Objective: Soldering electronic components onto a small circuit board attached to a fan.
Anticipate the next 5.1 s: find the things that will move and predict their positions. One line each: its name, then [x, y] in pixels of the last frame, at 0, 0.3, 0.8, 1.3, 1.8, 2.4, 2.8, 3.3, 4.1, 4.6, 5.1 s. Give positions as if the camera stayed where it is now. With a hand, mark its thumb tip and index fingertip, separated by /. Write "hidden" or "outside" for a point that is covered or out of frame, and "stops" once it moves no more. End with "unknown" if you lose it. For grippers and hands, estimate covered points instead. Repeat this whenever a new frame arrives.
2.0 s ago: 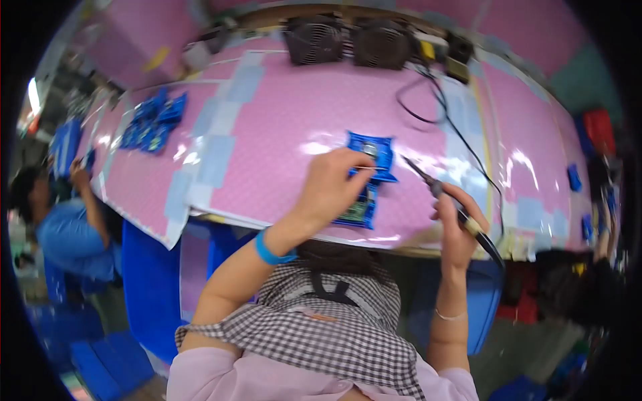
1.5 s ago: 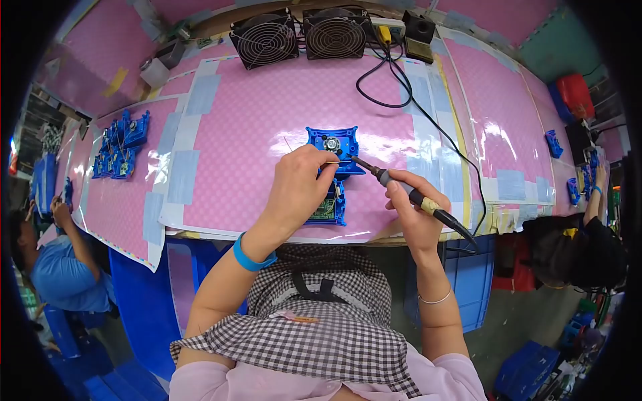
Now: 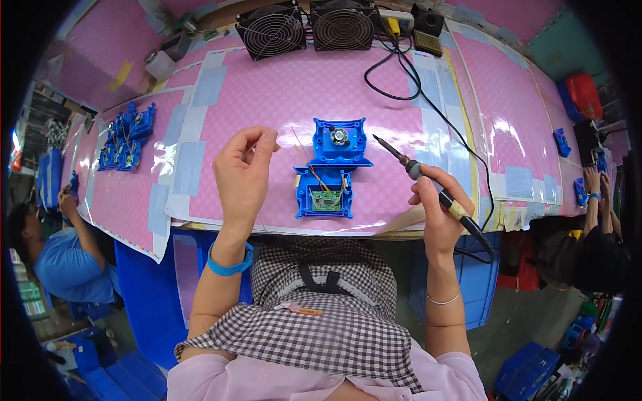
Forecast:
soldering iron: [429, 182] [418, 185] [417, 183] [401, 180] [410, 178] [436, 164] [432, 171] [304, 165] [365, 154] [399, 152] [384, 143]
thin solder wire: [263, 165] [286, 154] [295, 156] [317, 149] [323, 146] hidden hidden hidden hidden hidden hidden
blue casing half with speaker: [340, 141] [340, 141] [340, 141] [340, 141] [340, 141] [340, 141] [340, 141] [274, 142] [172, 109] [172, 109] [163, 115]
blue casing half with circuit board: [324, 194] [324, 194] [324, 194] [324, 194] [324, 194] [324, 194] [324, 194] [272, 196] [150, 146] [150, 146] hidden
left hand: [280, 140]/[277, 136] [299, 148]/[294, 155] [315, 145]/[311, 147] [329, 150]/[326, 144] [333, 150]/[330, 143] [344, 147]/[341, 146] [320, 135]/[311, 146] [168, 189]/[173, 202] [174, 179]/[184, 179] [193, 130]/[186, 131] [178, 125]/[170, 109]
right hand: [420, 179]/[419, 165] [410, 183]/[410, 169] [408, 180]/[408, 166] [390, 174]/[389, 161] [402, 175]/[400, 162] [439, 169]/[431, 168] [419, 176]/[419, 163] [290, 213]/[299, 184] [348, 150]/[348, 149] [383, 142]/[379, 141] [375, 138]/[375, 136]

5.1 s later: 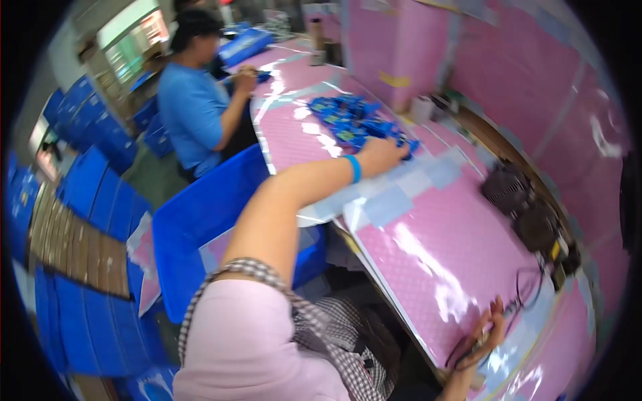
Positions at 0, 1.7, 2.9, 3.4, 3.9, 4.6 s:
soldering iron: [494, 323] [544, 387] [497, 207] [532, 251] [525, 297] [533, 384]
left hand: [403, 164]/[410, 148] [559, 258]/[548, 261] [475, 220]/[453, 225] [500, 265]/[474, 272] [507, 327]/[483, 339] [484, 303]/[475, 314]
right hand: [493, 316]/[494, 314] [544, 363]/[547, 354] [235, 274]/[251, 282] [371, 378]/[373, 361] [481, 316]/[499, 309] [536, 387]/[538, 371]

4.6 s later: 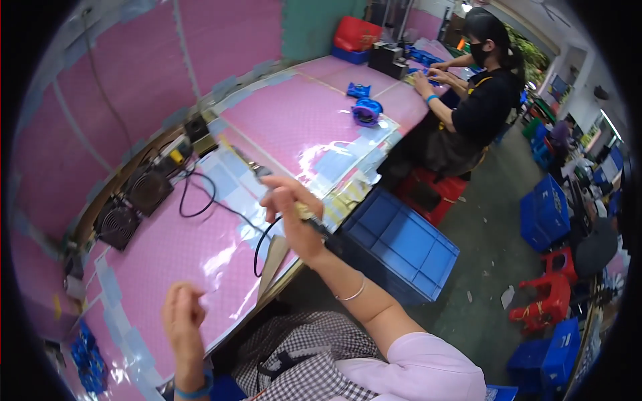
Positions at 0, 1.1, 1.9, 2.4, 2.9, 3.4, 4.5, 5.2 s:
soldering iron: [281, 190] [285, 163] [221, 227] [232, 240] [245, 255] [239, 254] [241, 239] [239, 244]
thin solder wire: hidden hidden [209, 304] [196, 296] [183, 287] [186, 281] [191, 280] [195, 273]
blue casing half with speaker: [366, 115] [248, 183] [197, 264] stops
blue casing half with circuit board: [368, 106] [239, 162] [213, 296] [212, 302] stops
right hand: [281, 189]/[269, 185] [267, 179]/[270, 162] [212, 236]/[215, 230] [223, 266]/[228, 253] [238, 257]/[231, 251] [229, 254]/[224, 250] [233, 241]/[228, 237] [230, 245]/[226, 241]

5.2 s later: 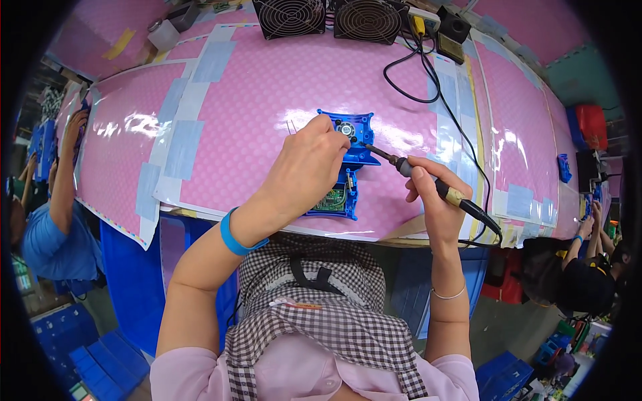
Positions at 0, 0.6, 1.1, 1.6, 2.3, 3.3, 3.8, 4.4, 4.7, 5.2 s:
soldering iron: [423, 178] [426, 178] [428, 179] [430, 180] [426, 179] [440, 184] [454, 184] [439, 192] [435, 190] [430, 189]
thin solder wire: [343, 146] [312, 150] [345, 149] [346, 151] [346, 150] [334, 146] [327, 143] [287, 143] [287, 141] [302, 149]
left hand: [339, 149]/[341, 145] [318, 146]/[313, 136] [346, 152]/[346, 146] stops
right hand: [416, 169]/[411, 158] [419, 170]/[414, 158] [420, 171]/[415, 159] [424, 170]/[419, 158] [420, 170]/[414, 159] [435, 173]/[429, 161] [449, 178]/[449, 161] [431, 190]/[433, 172] [427, 189]/[428, 172] [422, 188]/[424, 170]

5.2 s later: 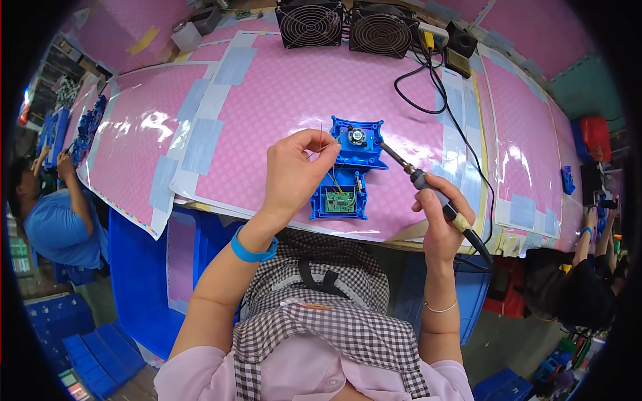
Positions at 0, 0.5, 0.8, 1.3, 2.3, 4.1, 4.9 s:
soldering iron: [433, 193] [416, 187] [418, 186] [458, 194] [441, 184] [489, 219] [459, 183]
thin solder wire: [315, 152] [337, 149] [338, 149] [340, 150] hidden hidden hidden
blue casing half with speaker: [357, 141] [357, 141] [357, 141] [357, 141] [237, 113] hidden hidden
blue casing half with circuit board: [339, 196] [339, 196] [339, 196] [339, 196] [192, 135] hidden hidden
left hand: [336, 145]/[334, 144] [347, 150]/[344, 146] [347, 151]/[344, 144] [349, 151]/[346, 146] [220, 134]/[222, 133] [200, 39]/[201, 57] [302, 149]/[312, 149]
right hand: [426, 192]/[428, 175] [404, 180]/[404, 166] [407, 180]/[409, 166] [453, 191]/[453, 174] [433, 169]/[430, 161] [475, 216]/[484, 210] [446, 173]/[453, 175]

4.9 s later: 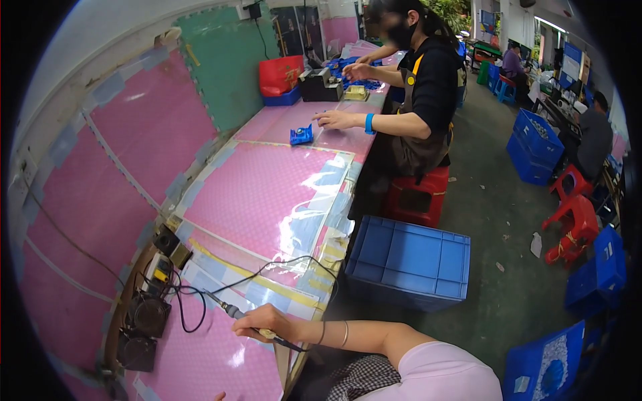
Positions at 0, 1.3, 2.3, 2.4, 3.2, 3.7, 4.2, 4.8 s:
soldering iron: [248, 321] [294, 205] [296, 202] [293, 213] [232, 358] [239, 362] [240, 362] [236, 368]
blue casing half with speaker: [301, 135] [283, 208] [212, 368] [209, 368] [200, 385] [208, 391] stops
blue casing half with circuit board: hidden [277, 190] [275, 190] [269, 198] outside outside stops
left hand: [218, 400]/[221, 394] [228, 397]/[234, 391] [234, 379]/[231, 381] [229, 382]/[226, 384] outside outside outside outside
right hand: [237, 331]/[238, 328] [281, 223]/[288, 203] [289, 200]/[287, 200] [284, 212]/[281, 211] [230, 376]/[233, 371] [236, 375]/[236, 373] [244, 373]/[234, 357] [238, 373]/[232, 374]

